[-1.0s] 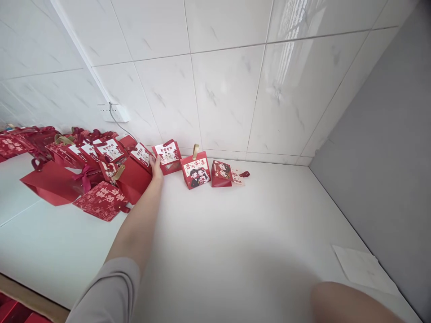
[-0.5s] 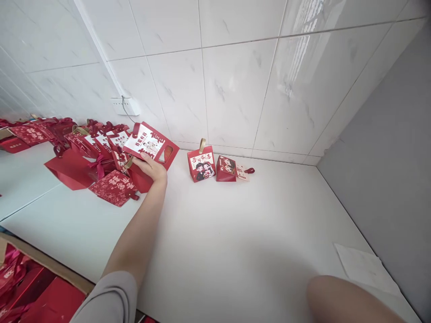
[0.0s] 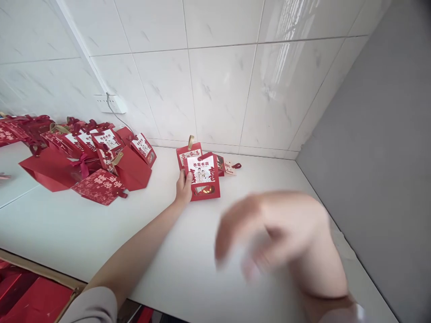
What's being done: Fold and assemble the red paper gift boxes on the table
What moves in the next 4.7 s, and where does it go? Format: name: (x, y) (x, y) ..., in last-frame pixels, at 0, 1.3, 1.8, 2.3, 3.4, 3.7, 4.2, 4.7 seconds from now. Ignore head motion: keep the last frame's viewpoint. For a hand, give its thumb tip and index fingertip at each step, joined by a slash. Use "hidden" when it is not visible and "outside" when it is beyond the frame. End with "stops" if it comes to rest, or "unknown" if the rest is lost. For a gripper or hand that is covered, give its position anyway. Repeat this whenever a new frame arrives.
red gift box with window and white label: (203, 177) (207, 174) (207, 174) (208, 174) (215, 176) (217, 170) (222, 164) (215, 173)
right hand: (227, 241)/(217, 228) (217, 181)/(215, 173) (218, 180)/(215, 173) (218, 181)/(215, 172) (223, 177)/(217, 180) (232, 169)/(214, 173) (228, 169)/(218, 168) (206, 193)/(203, 184)

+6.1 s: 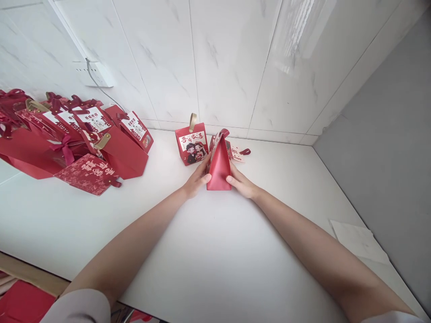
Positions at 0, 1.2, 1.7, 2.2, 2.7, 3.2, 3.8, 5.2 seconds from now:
red gift box with window and white label: (219, 164) (207, 162) (210, 165) (213, 166) (223, 181) (228, 179) (229, 179) hidden
left hand: (211, 175)/(217, 154) (182, 158)/(194, 154) (196, 162)/(198, 152) (198, 162)/(204, 155) (214, 181)/(216, 164) (213, 178)/(215, 165) (212, 181)/(213, 163) (221, 185)/(221, 160)
right hand: (226, 177)/(218, 156) (223, 175)/(224, 155) (225, 172)/(229, 152) (226, 168)/(225, 154) (222, 168)/(218, 168) (235, 148)/(241, 149) (234, 152)/(240, 150) unknown

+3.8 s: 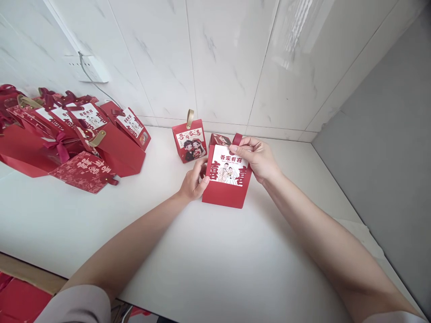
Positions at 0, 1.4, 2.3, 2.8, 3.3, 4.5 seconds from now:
red gift box with window and white label: (227, 176) hidden (229, 160) (228, 157) (229, 148) (209, 177)
left hand: (210, 178)/(210, 161) (219, 182)/(219, 157) (219, 184)/(223, 161) (218, 185)/(223, 162) (219, 179)/(214, 155) (174, 157)/(194, 151)

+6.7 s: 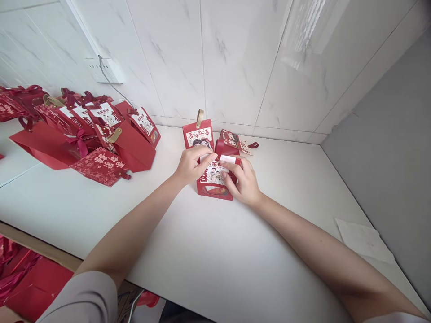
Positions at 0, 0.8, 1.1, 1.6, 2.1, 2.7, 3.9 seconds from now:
left hand: (216, 155)/(213, 162) (220, 162)/(213, 163) (223, 160)/(216, 160) (220, 159)/(217, 163) (221, 159)/(217, 165) (225, 165)/(220, 164) (227, 166)/(221, 162)
right hand: (225, 174)/(219, 164) (224, 176)/(232, 156) (229, 167)/(232, 154) (223, 164)/(228, 164) (225, 162)/(227, 163) (230, 161)/(220, 152) (244, 147)/(248, 143)

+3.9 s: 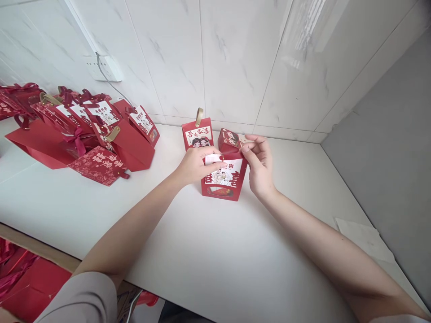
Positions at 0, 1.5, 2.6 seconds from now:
left hand: (227, 165)/(221, 161) (222, 157)/(216, 161) (231, 164)/(226, 167)
right hand: (244, 146)/(248, 141) (229, 159)/(232, 151) (230, 155)/(235, 160)

